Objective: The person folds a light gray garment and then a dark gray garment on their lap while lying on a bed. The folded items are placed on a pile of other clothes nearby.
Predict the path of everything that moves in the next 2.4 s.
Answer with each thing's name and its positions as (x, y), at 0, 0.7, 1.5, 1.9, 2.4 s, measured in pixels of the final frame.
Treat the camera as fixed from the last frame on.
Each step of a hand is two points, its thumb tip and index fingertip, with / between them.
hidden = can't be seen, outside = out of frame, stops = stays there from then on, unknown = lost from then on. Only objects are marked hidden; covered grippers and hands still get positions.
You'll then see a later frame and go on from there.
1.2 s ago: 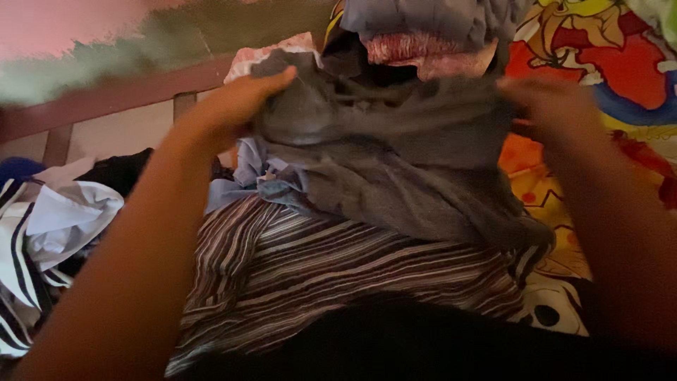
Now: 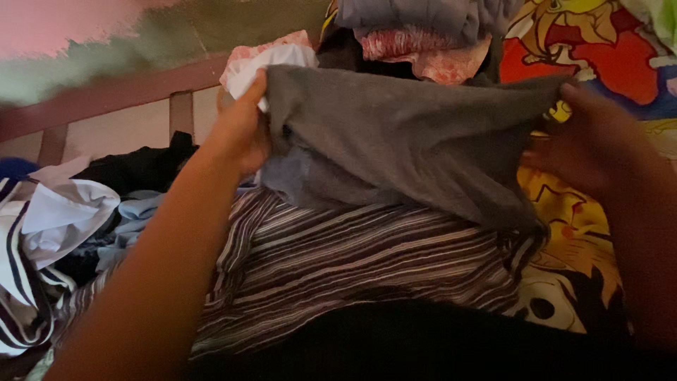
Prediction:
dark gray garment: (407, 143) (414, 147) (403, 165) (399, 150) (408, 121)
left hand: (267, 74)/(288, 78) (265, 109)/(269, 119) (291, 144)/(288, 155) (256, 126)/(240, 129) (251, 95)/(275, 95)
right hand: (552, 87)/(522, 96) (538, 94)/(526, 68) (532, 135)/(549, 137) (541, 105)/(546, 111) (615, 44)/(567, 35)

